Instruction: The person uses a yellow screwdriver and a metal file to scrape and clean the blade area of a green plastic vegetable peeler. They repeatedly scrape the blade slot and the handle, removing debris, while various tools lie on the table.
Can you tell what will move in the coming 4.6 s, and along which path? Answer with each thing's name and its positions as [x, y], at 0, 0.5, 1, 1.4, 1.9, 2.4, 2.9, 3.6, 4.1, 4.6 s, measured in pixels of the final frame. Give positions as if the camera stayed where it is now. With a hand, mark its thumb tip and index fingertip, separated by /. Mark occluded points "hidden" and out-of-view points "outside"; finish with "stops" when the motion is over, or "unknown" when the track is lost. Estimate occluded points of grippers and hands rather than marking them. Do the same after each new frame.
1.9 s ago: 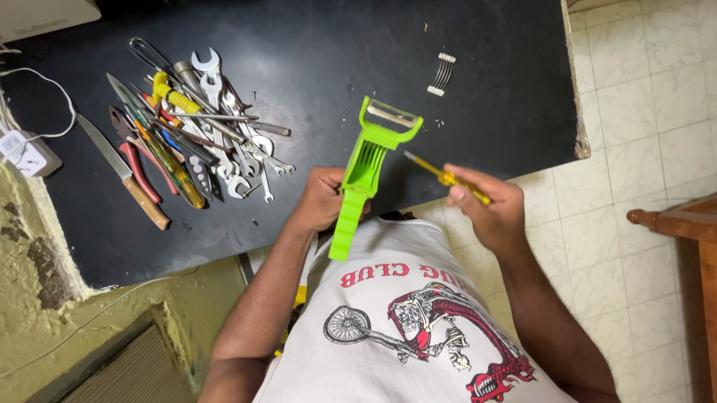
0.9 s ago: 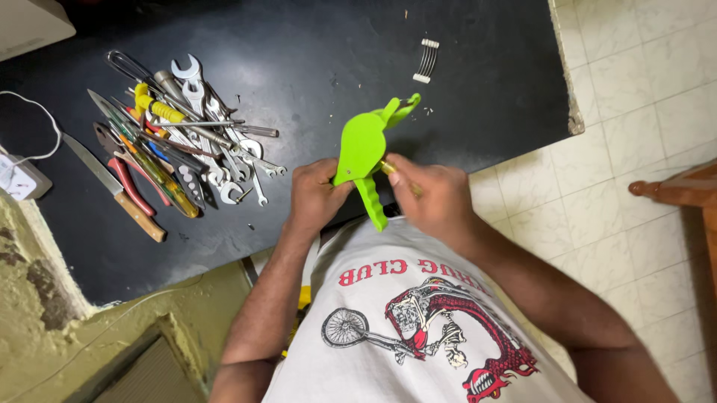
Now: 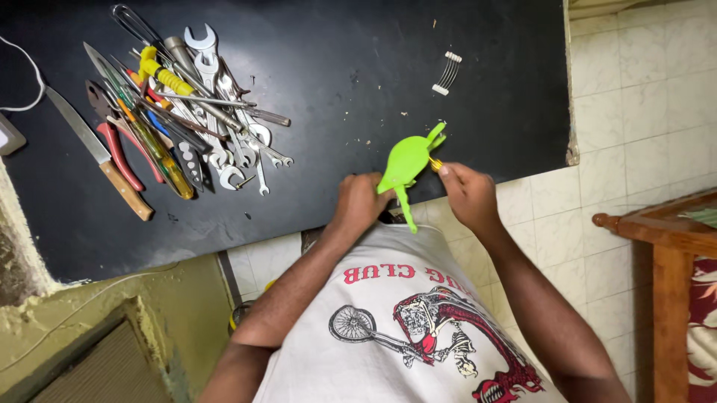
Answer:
green plastic vegetable peeler: [407, 163] [366, 86] [417, 147] [414, 193] [441, 185] [444, 183] [433, 182] [401, 159] [397, 157] [398, 152]
yellow screwdriver: [437, 166] [457, 167] [496, 152] [544, 113] [515, 83] [506, 87] [462, 92] [466, 202] [452, 210] [453, 203]
left hand: [396, 189]/[385, 185] [370, 106]/[376, 118] [409, 170]/[415, 180] [375, 206]/[406, 217] [382, 185]/[396, 187] [406, 218]/[401, 176] [405, 202]/[408, 194] [387, 184]/[391, 168] [387, 182]/[388, 167] [384, 179]/[379, 159]
right hand: [447, 169]/[444, 167] [464, 179]/[455, 173] [497, 164]/[494, 154] [550, 132]/[535, 110] [526, 99]/[503, 87] [519, 97]/[491, 94] [473, 95]/[450, 102] [469, 207]/[467, 188] [453, 216]/[451, 198] [456, 209]/[450, 192]

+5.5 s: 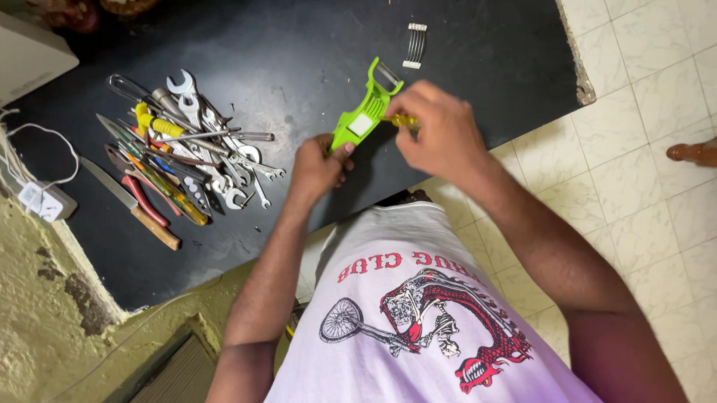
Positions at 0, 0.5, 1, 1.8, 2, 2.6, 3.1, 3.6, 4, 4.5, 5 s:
green plastic vegetable peeler: [364, 115] [350, 95] [353, 75] [394, 33] [477, 10] outside [483, 2] [422, 121] [329, 208] [260, 238] [252, 234]
yellow screwdriver: [400, 121] [378, 85] [401, 54] [534, 72] [590, 39] outside outside [483, 65] [399, 169] [330, 196] [323, 191]
left hand: [350, 147]/[348, 154] [342, 103]/[335, 122] [335, 94]/[332, 112] [383, 78]/[374, 58] [454, 48]/[452, 26] outside [467, 65]/[456, 32] [432, 174]/[422, 165] [333, 257]/[325, 250] [259, 280]/[254, 278] [249, 269]/[236, 269]
right hand: [401, 128]/[393, 115] [366, 82]/[367, 68] [390, 54]/[391, 41] [558, 82]/[553, 76] [615, 41]/[610, 28] outside outside [482, 35]/[462, 41] [380, 140]/[351, 130] [318, 204]/[311, 185] [302, 204]/[302, 190]

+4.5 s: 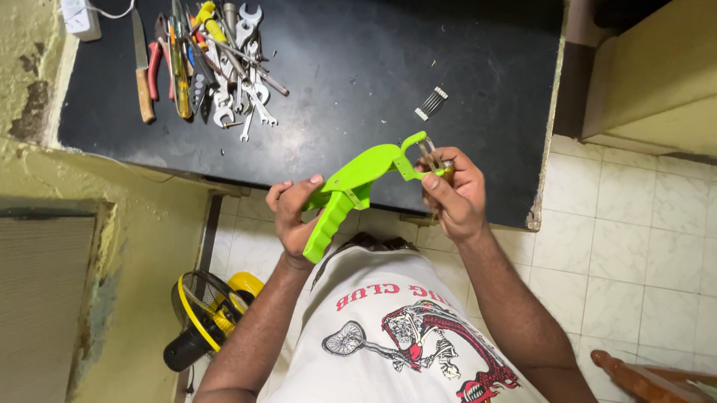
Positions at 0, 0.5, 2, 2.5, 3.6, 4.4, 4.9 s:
green plastic vegetable peeler: [364, 174] [368, 164] [353, 79] [350, 49] [366, 137] stops
yellow screwdriver: [443, 177] [452, 166] [423, 179] [427, 177] [427, 137] [362, 177] [354, 171]
left hand: [334, 207]/[336, 201] [332, 193]/[339, 180] [332, 87]/[325, 95] [322, 67]/[329, 74] [328, 141]/[334, 152] [339, 145]/[324, 151] [338, 147]/[328, 148]
right hand: [432, 176]/[429, 162] [430, 164]/[431, 157] [428, 152]/[427, 142] [428, 158]/[427, 147] [412, 114]/[414, 106] [334, 199]/[361, 189] [328, 192]/[348, 177]

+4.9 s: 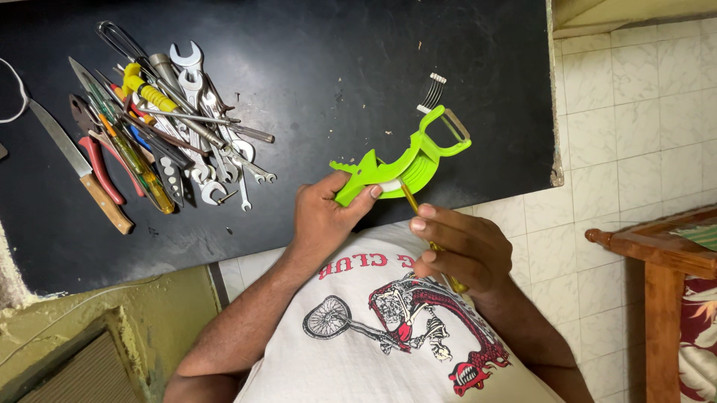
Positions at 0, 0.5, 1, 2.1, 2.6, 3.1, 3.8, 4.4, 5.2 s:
green plastic vegetable peeler: [402, 171] [398, 170] [366, 53] [382, 175] [394, 201] [383, 192] [405, 181] [403, 183] [346, 64]
yellow screwdriver: [431, 238] [435, 201] [482, 180] [564, 237] [585, 241] [508, 215] [465, 228] [456, 223] [483, 231]
left hand: [375, 189]/[360, 191] [373, 185]/[354, 188] [347, 63]/[331, 91] [346, 161]/[344, 157] [348, 189]/[350, 188] [345, 186]/[338, 173] [386, 198]/[375, 208] [388, 200]/[380, 202] [338, 72]/[311, 97]
right hand: [411, 269]/[431, 251] [412, 220]/[417, 220] [502, 182]/[503, 174] [605, 261]/[635, 224] [621, 262]/[645, 239] [541, 218]/[532, 202] [465, 238]/[511, 251] [449, 229]/[478, 229] [480, 239]/[520, 234]

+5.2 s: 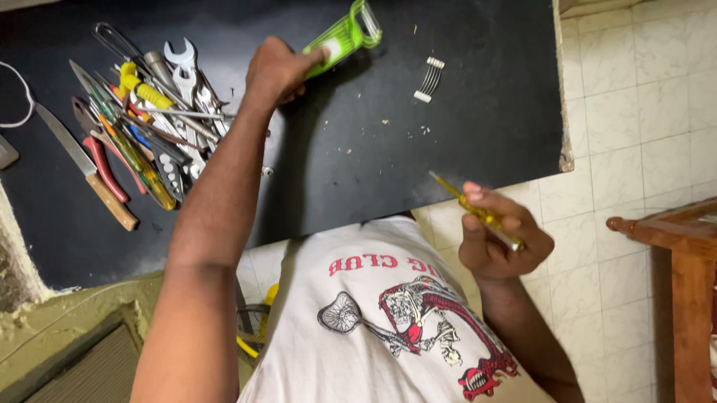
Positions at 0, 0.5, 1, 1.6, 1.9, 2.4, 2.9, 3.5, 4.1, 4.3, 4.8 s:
green plastic vegetable peeler: [335, 46] [329, 45] [311, 150] [318, 201] [325, 196] [327, 191] [353, 182] [383, 166] [401, 158] [402, 142] [380, 145]
yellow screwdriver: [475, 209] [473, 219] [477, 178] [426, 284] [371, 265] [352, 262] [370, 230] [410, 200] [449, 90] [475, 89] [442, 147]
left hand: [327, 55]/[301, 83] [322, 54]/[298, 77] [309, 147]/[350, 177] [336, 216]/[340, 238] [343, 207]/[352, 232] [344, 209]/[344, 228] [363, 180]/[382, 188] [378, 166]/[403, 191] [395, 171]/[395, 220] [359, 153]/[406, 167] [386, 213]/[346, 207]
right hand: [473, 218]/[513, 210] [471, 226]/[509, 218] [485, 184]/[529, 160] [416, 301]/[461, 320] [373, 271]/[388, 301] [362, 289]/[359, 284] [380, 262]/[389, 264] [415, 226]/[440, 220] [408, 103]/[395, 92] [436, 89]/[433, 88] [426, 117]/[418, 126]

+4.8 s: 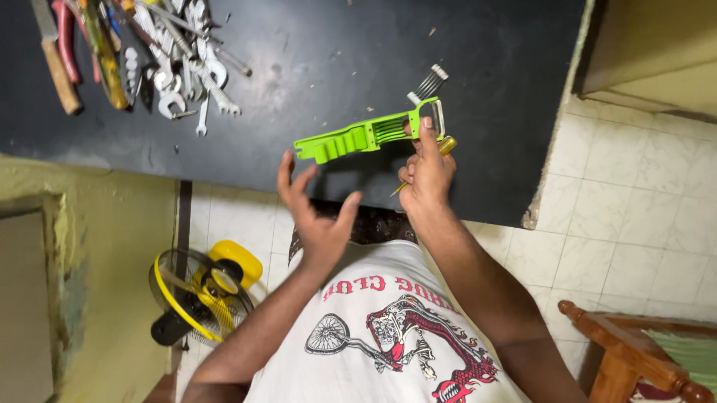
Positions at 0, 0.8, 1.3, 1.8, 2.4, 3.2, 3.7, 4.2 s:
green plastic vegetable peeler: [374, 133] [335, 151] [325, 133] [313, 137] [310, 114] [331, 118] stops
yellow screwdriver: [431, 159] [398, 149] [382, 140] [333, 133] [360, 115] [366, 159] [349, 160] [344, 157]
left hand: [353, 198]/[316, 175] [293, 166]/[311, 140] [324, 154]/[311, 130] [316, 144]/[321, 110] [307, 111]/[308, 99] [326, 117]/[328, 112] stops
right hand: [427, 122]/[417, 130] [374, 139]/[377, 143] [362, 125]/[368, 117] [325, 129]/[319, 115] [370, 101]/[359, 97] [364, 153]/[368, 150] [339, 151]/[343, 149] [334, 147]/[334, 140]

